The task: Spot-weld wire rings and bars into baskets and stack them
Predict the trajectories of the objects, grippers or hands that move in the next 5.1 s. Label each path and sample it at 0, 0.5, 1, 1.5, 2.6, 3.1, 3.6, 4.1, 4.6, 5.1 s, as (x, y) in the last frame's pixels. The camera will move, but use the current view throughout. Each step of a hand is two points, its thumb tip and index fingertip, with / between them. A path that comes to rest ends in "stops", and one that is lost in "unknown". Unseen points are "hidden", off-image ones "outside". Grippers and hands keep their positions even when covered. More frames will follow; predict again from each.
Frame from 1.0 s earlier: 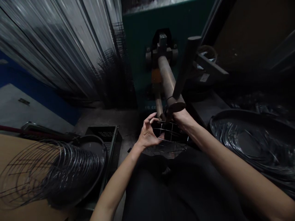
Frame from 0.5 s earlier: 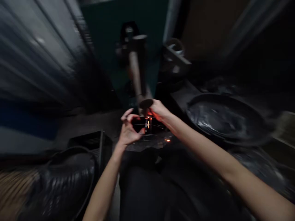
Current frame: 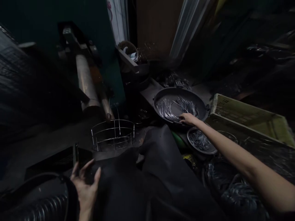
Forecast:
round wire basket: (113, 136) (113, 136) (113, 136) (117, 136) (114, 138) (123, 145) (149, 197) (148, 190) (143, 197) (141, 180)
curved wire handle piece: (118, 120) (118, 120) (118, 120) (116, 122) (113, 130) (122, 117) (119, 139) (120, 142) (129, 141) (134, 138)
curved wire handle piece: hidden (181, 108) (173, 111) (119, 108) (112, 128) (126, 118) (131, 133) (133, 145) (128, 149) (135, 149)
left hand: (103, 170)/(84, 163) (144, 163)/(142, 151) (173, 135)/(179, 137) (107, 143)/(93, 123) (100, 136)/(85, 126) (115, 149)/(102, 139) (111, 177)/(113, 159) (127, 158)/(135, 150) (132, 153)/(138, 153) (142, 190)/(137, 170)
right hand: (180, 119)/(178, 117) (182, 114)/(181, 114) (168, 86)/(173, 88) (113, 102)/(116, 104) (101, 108)/(108, 110) (121, 104)/(122, 106) (142, 135)/(138, 135) (125, 132)/(118, 132) (131, 187)/(133, 182) (130, 173)/(135, 163)

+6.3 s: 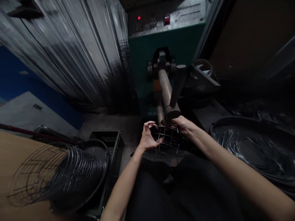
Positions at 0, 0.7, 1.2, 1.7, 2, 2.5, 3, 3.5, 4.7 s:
round wire basket: (168, 140) (169, 140) (165, 140) (166, 141) (172, 149) (196, 172) outside outside (186, 220)
curved wire handle piece: hidden (171, 128) (167, 131) (170, 127) (188, 127) (207, 157) (216, 192) (206, 179) (197, 143)
left hand: (162, 138)/(154, 124) (159, 138)/(154, 129) (155, 135)/(148, 126) (157, 138)/(150, 124) (161, 163)/(160, 141) (183, 165)/(182, 170) (174, 172)/(172, 174) (168, 163)/(173, 157) (160, 131)/(161, 129)
right hand: (166, 119)/(173, 118) (169, 116)/(173, 117) (162, 114)/(170, 116) (166, 105)/(172, 108) (182, 122)/(183, 127) (233, 167)/(216, 151) (210, 187)/(199, 180) (199, 170)/(182, 154) (180, 133)/(170, 126)

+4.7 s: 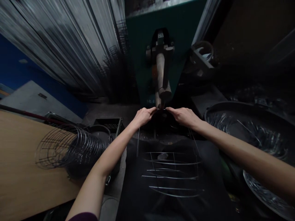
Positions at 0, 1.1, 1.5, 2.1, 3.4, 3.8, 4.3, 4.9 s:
round wire basket: (171, 175) (170, 171) (166, 172) (174, 163) (151, 129) (144, 128) (141, 125) (142, 125)
curved wire handle piece: (187, 122) (186, 119) (183, 121) (202, 119) (174, 122) (166, 119) (161, 118) (163, 117)
short wire piece: hidden hidden hidden hidden hidden (176, 125) (167, 117) (163, 114)
left hand: (155, 112)/(157, 111) (155, 112)/(155, 114) (153, 111)/(153, 114) (141, 156)/(146, 161) (138, 124)/(142, 127) (132, 123)/(137, 126) (129, 122)/(134, 124) (130, 120)/(135, 123)
right hand: (173, 114)/(165, 109) (173, 112)/(173, 115) (173, 111)/(173, 116) (204, 123)/(199, 127) unknown

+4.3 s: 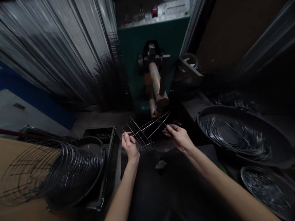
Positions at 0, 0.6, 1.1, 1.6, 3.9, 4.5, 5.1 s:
round wire basket: (138, 135) (140, 134) (140, 134) (142, 135) (151, 142) (143, 139) (142, 135)
curved wire handle piece: (159, 126) (161, 124) (160, 123) (161, 123) (171, 130) (163, 128) (162, 124)
short wire piece: (165, 125) (161, 122) (160, 121) (160, 119) hidden hidden hidden
short wire piece: hidden hidden hidden hidden (268, 173) (168, 125) (162, 121)
left hand: (125, 132)/(131, 134) (126, 130)/(132, 132) (127, 127)/(132, 130) (127, 125)/(132, 128) (140, 135)/(141, 134) (131, 133)/(132, 129) (130, 129)/(132, 126)
right hand: (164, 125)/(166, 127) (163, 123)/(164, 124) (160, 121)/(163, 123) (162, 121)/(164, 122) (259, 167)/(260, 170) (167, 125)/(169, 127) (162, 123)/(166, 123)

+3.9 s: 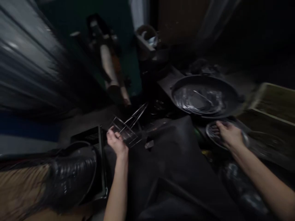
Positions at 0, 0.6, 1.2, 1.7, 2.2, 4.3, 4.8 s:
round wire basket: (124, 133) (115, 132) (113, 129) (114, 129) (112, 128) hidden hidden
round wire basket: outside outside outside outside outside (17, 197) (109, 145)
curved wire handle piece: (139, 115) (130, 116) (128, 113) (129, 112) (126, 110) hidden hidden
short wire piece: (217, 124) (132, 113) (127, 110) (125, 109) (124, 108) hidden hidden
left hand: (108, 130)/(113, 128) (99, 132)/(103, 126) (98, 128)/(102, 124) (96, 125)/(102, 122) (95, 122)/(101, 120) outside (68, 161)/(79, 157)
right hand: (211, 122)/(212, 124) (130, 113)/(135, 113) (126, 112)/(131, 111) (125, 110)/(128, 110) (132, 111)/(136, 111) unknown

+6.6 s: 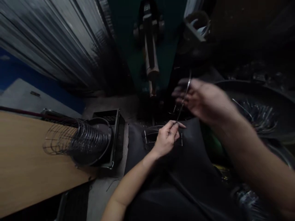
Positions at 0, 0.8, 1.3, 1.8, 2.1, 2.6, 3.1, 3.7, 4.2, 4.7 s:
round wire basket: (162, 138) (160, 117) (158, 105) (157, 104) (156, 104) (158, 104) (157, 105) stops
curved wire handle piece: (185, 97) (162, 96) (158, 98) (154, 99) (152, 100) (158, 99) stops
curved wire handle piece: hidden hidden hidden hidden hidden hidden hidden (245, 105) (244, 95) (174, 79)
left hand: (179, 124)/(185, 128) (153, 118)/(146, 103) (151, 108)/(143, 92) (151, 105)/(142, 89) (150, 104)/(141, 89) (149, 104)/(145, 94) (135, 123)/(124, 113) (186, 134)/(191, 127) (227, 122)/(236, 126) (148, 109)/(141, 89)
right hand: (193, 84)/(188, 87) (156, 88)/(157, 90) (151, 81)/(156, 84) (151, 79)/(156, 83) (151, 81)/(155, 83) (151, 80)/(154, 82) (231, 112)/(230, 111) (243, 119)/(242, 118) (277, 35)/(271, 65) (170, 77)/(169, 82)

